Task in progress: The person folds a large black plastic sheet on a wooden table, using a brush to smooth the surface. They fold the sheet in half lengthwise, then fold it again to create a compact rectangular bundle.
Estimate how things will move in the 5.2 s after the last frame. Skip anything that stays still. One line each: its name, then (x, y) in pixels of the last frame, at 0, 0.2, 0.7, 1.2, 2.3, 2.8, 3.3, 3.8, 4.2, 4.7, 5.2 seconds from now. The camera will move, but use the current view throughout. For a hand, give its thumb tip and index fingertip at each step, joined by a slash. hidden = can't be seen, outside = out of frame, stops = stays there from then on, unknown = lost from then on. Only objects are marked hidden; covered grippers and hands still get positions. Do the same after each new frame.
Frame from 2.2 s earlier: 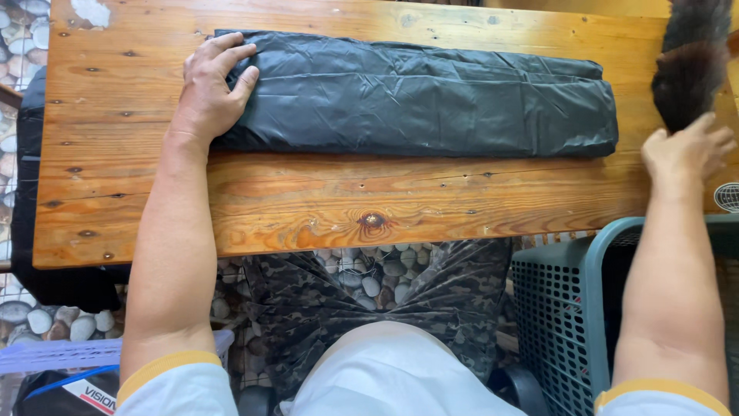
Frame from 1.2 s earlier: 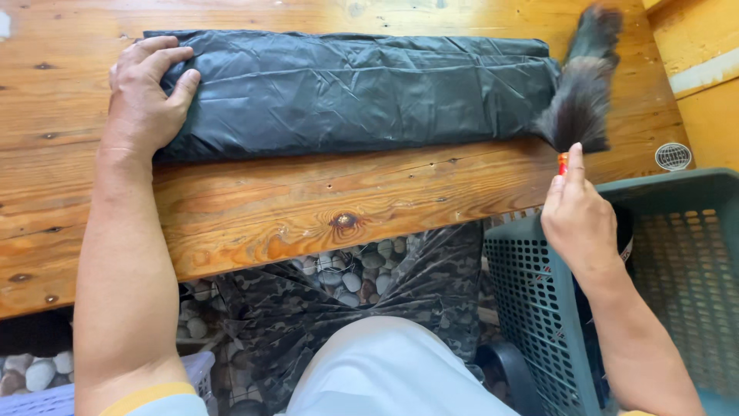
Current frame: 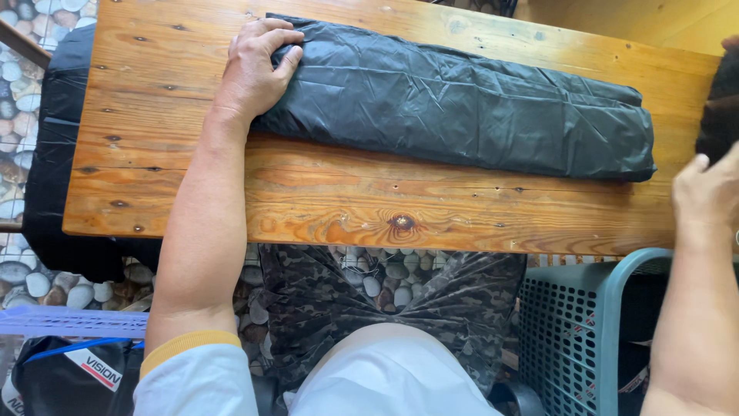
black plastic sheet: (450, 104) (450, 104) (450, 104) (450, 104) (496, 115) (508, 116) (510, 119) (509, 118) (505, 118) stops
left hand: (301, 51)/(303, 39) (294, 45)/(300, 37) (264, 17)/(276, 17) (292, 116)/(276, 162) (335, 137)/(321, 89) (329, 140)/(347, 96) (332, 145)/(367, 108) (385, 76)/(385, 37) (392, 78)/(386, 47) (396, 72)/(387, 41) (368, 90)/(331, 95)

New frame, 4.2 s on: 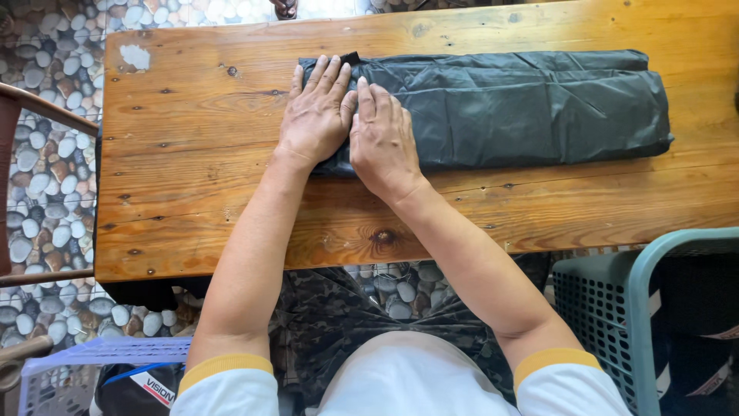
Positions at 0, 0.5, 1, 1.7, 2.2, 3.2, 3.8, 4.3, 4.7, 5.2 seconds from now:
black plastic sheet: (485, 111) (482, 110) (479, 110) (479, 108) (483, 105) (495, 108) (507, 104) stops
left hand: (355, 96)/(348, 66) (355, 91)/(346, 61) (330, 113)/(303, 124) (349, 145)/(316, 130) (366, 146)/(329, 123) (376, 156)/(344, 113) (397, 168)/(389, 110) (386, 169)/(396, 121) (376, 161)/(403, 124) (406, 108)/(392, 64)
right hand: (356, 121)/(360, 84) (357, 138)/(358, 106) (358, 137)/(359, 107) (359, 133)/(360, 102) (361, 131)/(362, 101) (390, 128)/(396, 113) (414, 108)/(417, 118) (441, 118)/(444, 75) (438, 123)/(436, 89) (431, 130)/(428, 95)

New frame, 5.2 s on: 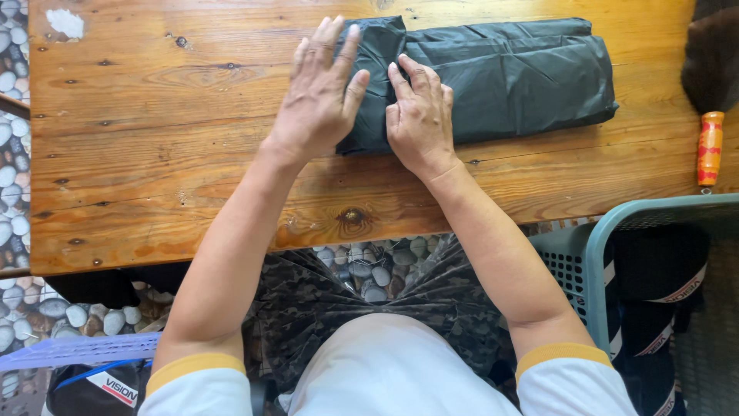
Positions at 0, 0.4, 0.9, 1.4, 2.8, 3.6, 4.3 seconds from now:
black plastic sheet: (471, 84) (467, 83) (464, 83) (462, 85) (447, 85) (454, 81) (409, 81)
left hand: (367, 79)/(352, 33) (382, 88)/(375, 52) (384, 88)/(376, 50) (421, 97)/(414, 61) (416, 96)/(410, 61) (423, 104)/(424, 74) (420, 102)/(410, 73)
right hand: (395, 105)/(391, 68) (394, 104)/(390, 72) (394, 104)/(391, 71) (519, 32)/(501, 19) (568, 119)/(560, 123) (515, 94)/(527, 89) (491, 134)/(472, 93)

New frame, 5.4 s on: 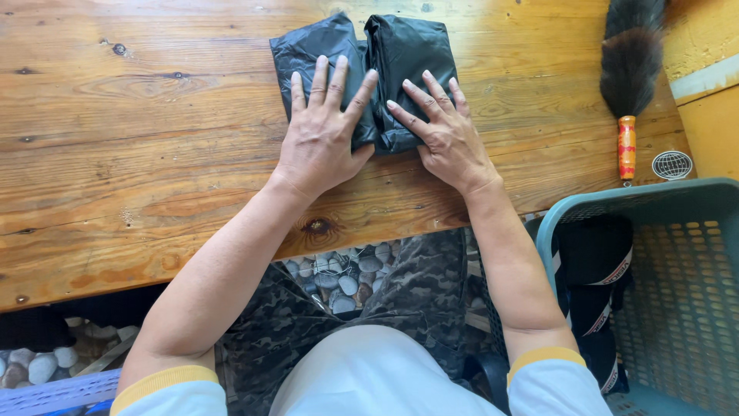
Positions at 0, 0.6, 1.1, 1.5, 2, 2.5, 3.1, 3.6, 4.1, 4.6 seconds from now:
left hand: (374, 145)/(372, 73) (372, 153)/(373, 91) (367, 139)/(358, 64) (367, 139)/(355, 63) (368, 139)/(355, 64) (372, 125)/(355, 60) (372, 153)/(372, 91) (373, 153)/(369, 94) (367, 151)/(366, 87) (370, 146)/(361, 75)
right hand: (427, 133)/(387, 105) (421, 136)/(452, 79) (449, 132)/(461, 76) (455, 133)/(436, 86) (446, 123)/(431, 88) (450, 119)/(427, 85) (431, 112)/(432, 77) (444, 89)/(451, 50) (364, 85)/(358, 52) (361, 88)/(356, 69)

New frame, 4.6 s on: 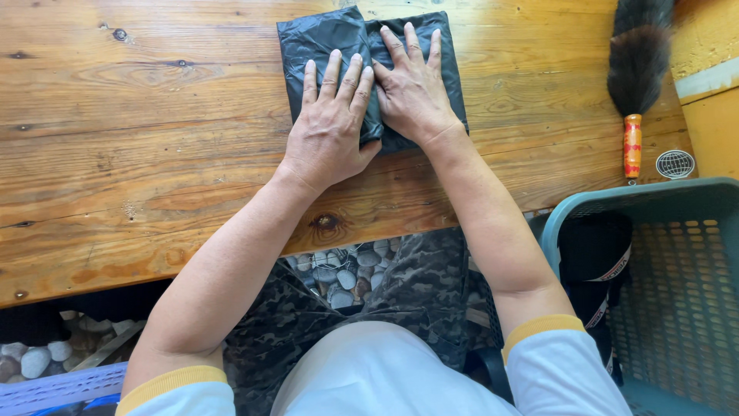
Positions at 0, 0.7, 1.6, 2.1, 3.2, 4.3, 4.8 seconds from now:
black plastic sheet: (373, 81) (372, 83) (368, 83) (372, 86) (326, 78) (351, 77) (354, 80)
left hand: (380, 141)/(373, 68) (384, 116)/(372, 79) (377, 119)/(373, 82) (375, 119)/(371, 80) (315, 86)/(333, 45) (310, 50)/(292, 27) (306, 47)/(303, 84)
right hand: (371, 81)/(365, 62) (372, 77)/(368, 39) (387, 68)/(394, 35) (428, 47)/(463, 30) (349, 141)/(346, 81) (364, 88)/(377, 67) (365, 93)/(385, 59)

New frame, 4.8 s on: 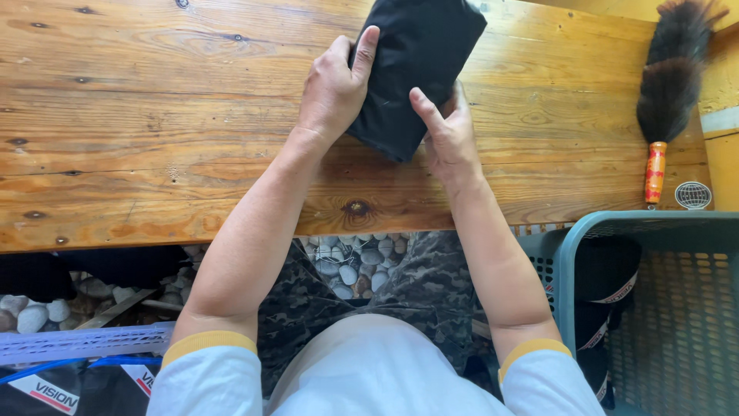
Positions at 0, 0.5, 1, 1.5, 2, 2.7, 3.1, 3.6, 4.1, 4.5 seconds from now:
black plastic sheet: (410, 75) (390, 130) (394, 120) (396, 115) (393, 110) (393, 117) (392, 120) (393, 124) (394, 86) (383, 75)
left hand: (374, 37)/(359, 74) (411, 78)/(368, 99) (364, 92)/(323, 100) (361, 61)/(340, 97) (352, 56)/(323, 70) (353, 36)/(338, 66) (382, 64)/(360, 78) (383, 66)/(362, 67) (368, 43)/(357, 44) (348, 29)/(338, 36)
right hand: (420, 89)/(440, 60) (408, 64)/(411, 93) (429, 62)/(429, 89) (428, 54)/(431, 81) (375, 56)/(396, 78) (375, 60)/(400, 82) (386, 62)/(392, 82) (388, 65)/(398, 82) (479, 24)/(473, 4) (443, 26)/(429, 34)

